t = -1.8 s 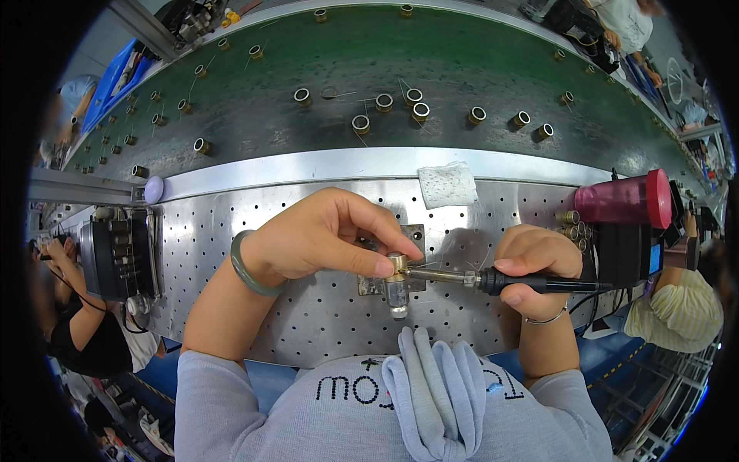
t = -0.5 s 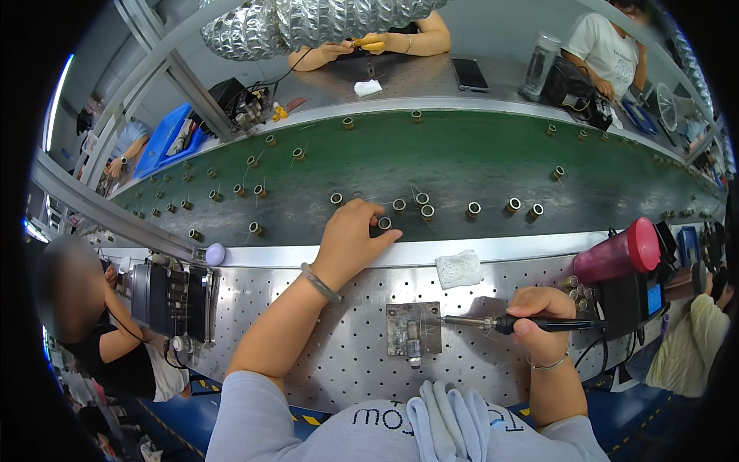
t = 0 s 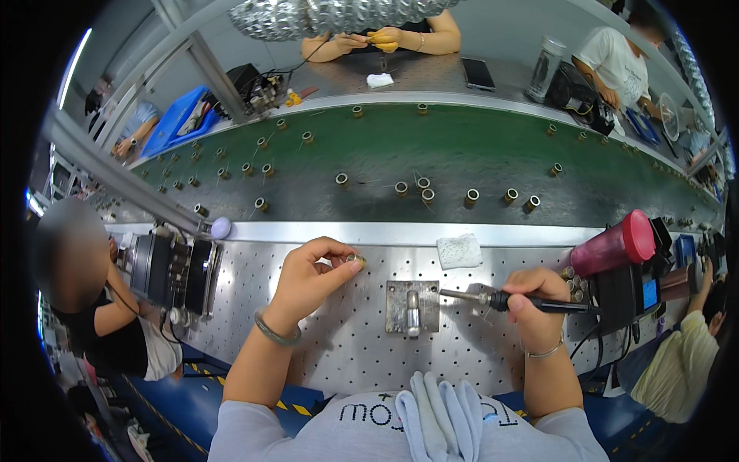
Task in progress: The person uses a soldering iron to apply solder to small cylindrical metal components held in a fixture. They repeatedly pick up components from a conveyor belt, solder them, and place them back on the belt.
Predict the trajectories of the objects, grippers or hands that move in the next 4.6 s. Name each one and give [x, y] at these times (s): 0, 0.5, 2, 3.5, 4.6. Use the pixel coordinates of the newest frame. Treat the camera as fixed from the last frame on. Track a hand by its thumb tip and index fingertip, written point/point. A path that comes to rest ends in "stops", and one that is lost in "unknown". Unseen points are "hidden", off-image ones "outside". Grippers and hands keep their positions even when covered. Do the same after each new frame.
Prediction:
black-handled soldering iron: [508, 301] [513, 250] [501, 238] [500, 316] [496, 316]
small brass cylindrical component: [356, 261] [297, 293] [260, 328] [412, 296] [414, 297]
left hand: [358, 265]/[357, 255] [295, 285]/[298, 277] [254, 320]/[257, 309] [405, 310]/[423, 300] [407, 314]/[426, 300]
right hand: [508, 299]/[511, 291] [515, 240]/[518, 253] [499, 225]/[503, 240] [495, 327]/[503, 305] [496, 327]/[503, 303]

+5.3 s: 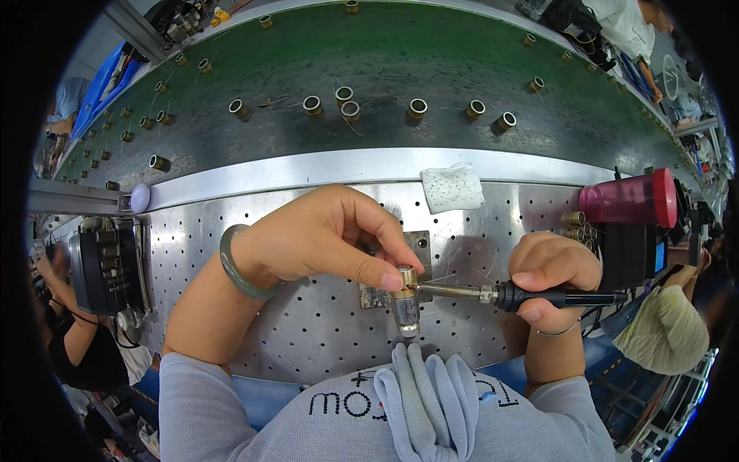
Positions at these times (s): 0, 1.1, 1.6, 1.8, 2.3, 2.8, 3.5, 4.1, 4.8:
black-handled soldering iron: [517, 296] [532, 285] [531, 291] [523, 288] [519, 289] [518, 292] [519, 291] [536, 285] [530, 283]
small brass cylindrical component: [405, 278] [406, 277] [408, 277] [410, 277] [411, 277] [411, 276] [411, 277] [414, 276] [171, 101]
left hand: [392, 292]/[414, 269] [390, 295]/[425, 268] [389, 287]/[434, 240] [396, 290]/[422, 268] [397, 290]/[423, 268] [398, 293]/[428, 268] [399, 293]/[426, 266] [399, 292]/[426, 264] [179, 102]/[173, 93]
right hand: [509, 312]/[523, 284] [532, 292]/[539, 271] [532, 303]/[541, 275] [522, 303]/[532, 272] [514, 306]/[525, 274] [513, 306]/[523, 276] [512, 307]/[525, 277] [538, 293]/[543, 269] [534, 292]/[538, 271]

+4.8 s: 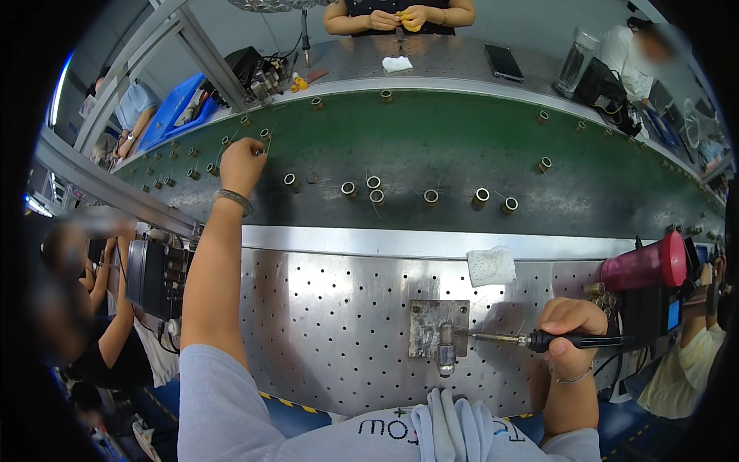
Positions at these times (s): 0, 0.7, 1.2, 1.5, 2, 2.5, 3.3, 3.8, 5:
black-handled soldering iron: [545, 341] [547, 323] [549, 332] [542, 345] [533, 350] [531, 350] [536, 347] [542, 344] [535, 345]
small brass cylindrical component: [257, 151] [270, 168] stops
small brass cylindrical component: [349, 189] [358, 193] [445, 331] stops
left hand: [264, 154]/[258, 144] [364, 209]/[358, 203] [436, 334]/[468, 296] [434, 332]/[470, 290] [443, 336]/[458, 322] [431, 345]/[452, 326] [435, 344]/[453, 327] [431, 345]/[458, 323] [436, 334]/[455, 324]
right hand: [547, 347]/[553, 331] [552, 322]/[553, 313] [554, 336]/[558, 321] [543, 352]/[550, 334] [528, 362]/[539, 338] [524, 365]/[537, 340] [532, 363]/[542, 336] [540, 353]/[548, 333] [531, 355]/[542, 333]

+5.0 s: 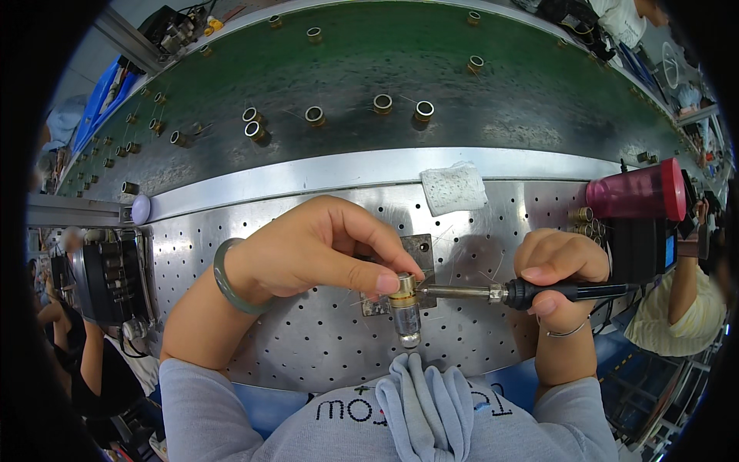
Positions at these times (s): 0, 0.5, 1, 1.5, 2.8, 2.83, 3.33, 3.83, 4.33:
small brass cylindrical component: [403, 285] [404, 284] [405, 283] [403, 285] [166, 122] stops
small brass cylindrical component: [254, 131] [254, 131] [254, 131] [254, 131] [244, 141] [258, 145] [405, 287] stops
left hand: [390, 292]/[414, 273] [390, 292]/[416, 271] [392, 301]/[418, 271] [394, 302]/[420, 272] [246, 154]/[241, 147] [261, 161]/[255, 153] [392, 290]/[408, 270] [388, 296]/[411, 273] [390, 297]/[417, 271]
right hand: [521, 306]/[533, 277] [519, 312]/[532, 279] [521, 316]/[534, 281] [518, 314]/[529, 281] [543, 298]/[547, 276] [544, 296]/[548, 274] [534, 303]/[542, 280] [516, 306]/[528, 278] [526, 300]/[534, 277]

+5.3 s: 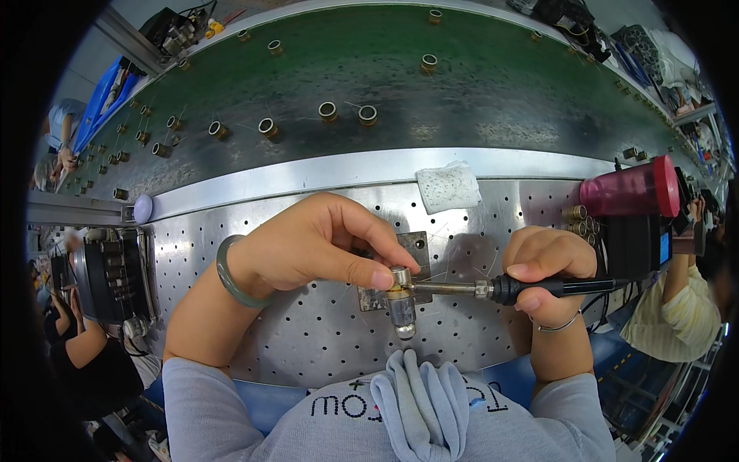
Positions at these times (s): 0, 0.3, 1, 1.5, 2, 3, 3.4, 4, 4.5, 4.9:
black-handled soldering iron: [513, 289] [518, 287] [514, 289] [513, 290] [518, 286] [532, 279] [519, 290] [513, 288] [515, 286] [518, 285]
left hand: [388, 289]/[413, 265] [389, 288]/[414, 264] [391, 288]/[416, 264] [389, 289]/[414, 266] [387, 294]/[412, 265] [383, 274]/[427, 226] [388, 288]/[416, 262] [388, 295]/[411, 266] [385, 295]/[417, 264] [383, 294]/[418, 264]
right hand: [508, 301]/[519, 275] [514, 299]/[524, 271] [509, 303]/[521, 277] [508, 304]/[520, 280] [514, 306]/[524, 274] [537, 287]/[544, 265] [517, 308]/[528, 275] [508, 304]/[518, 275] [511, 301]/[522, 273] [522, 298]/[530, 268]

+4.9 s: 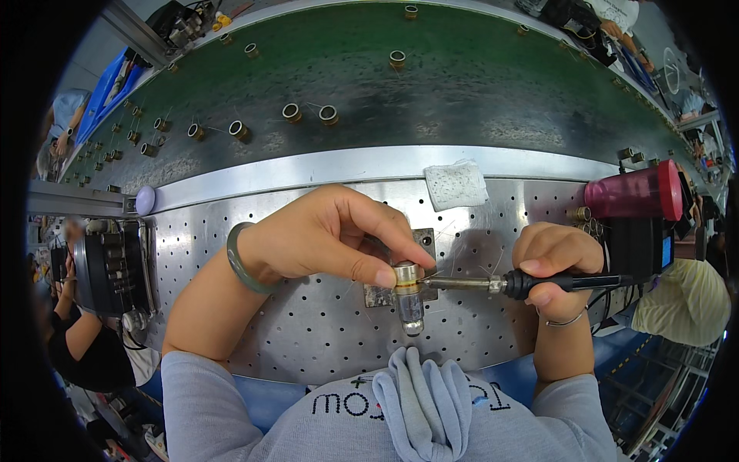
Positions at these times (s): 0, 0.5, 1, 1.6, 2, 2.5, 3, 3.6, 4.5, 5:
black-handled soldering iron: [524, 284] [553, 272] [546, 273] [540, 270] [523, 286] [530, 284] [520, 290] [523, 289] [521, 289] [534, 282]
small brass cylindrical component: [405, 275] [291, 101] [221, 105] [176, 113] stops
small brass cylindrical component: [238, 129] [238, 129] [238, 129] [403, 266] [406, 277] stops
left hand: [389, 290]/[425, 261] [302, 117]/[309, 98] [216, 114]/[207, 103] [387, 281]/[414, 250] [391, 290]/[417, 262] stops
right hand: [528, 297]/[537, 268] [570, 283]/[561, 254] [556, 281]/[552, 255] [544, 279]/[548, 255] [523, 301]/[533, 271] [529, 295]/[539, 269] [514, 304]/[528, 276] [520, 306]/[533, 271] [517, 303]/[528, 274] [536, 290]/[545, 267]

